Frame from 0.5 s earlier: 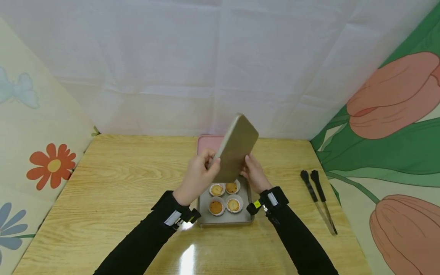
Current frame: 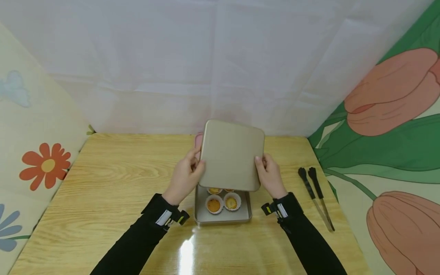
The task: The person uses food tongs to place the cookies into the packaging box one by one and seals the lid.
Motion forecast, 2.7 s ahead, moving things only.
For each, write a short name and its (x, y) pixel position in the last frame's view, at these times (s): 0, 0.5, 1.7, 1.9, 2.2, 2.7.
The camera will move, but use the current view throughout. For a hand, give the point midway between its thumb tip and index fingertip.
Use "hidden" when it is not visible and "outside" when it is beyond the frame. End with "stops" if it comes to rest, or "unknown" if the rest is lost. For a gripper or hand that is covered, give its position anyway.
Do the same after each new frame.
square metal tin lid: (232, 155) (225, 179) (222, 193) stops
left hand: (196, 155) (193, 180) (190, 194) stops
right hand: (250, 158) (245, 179) (239, 191) stops

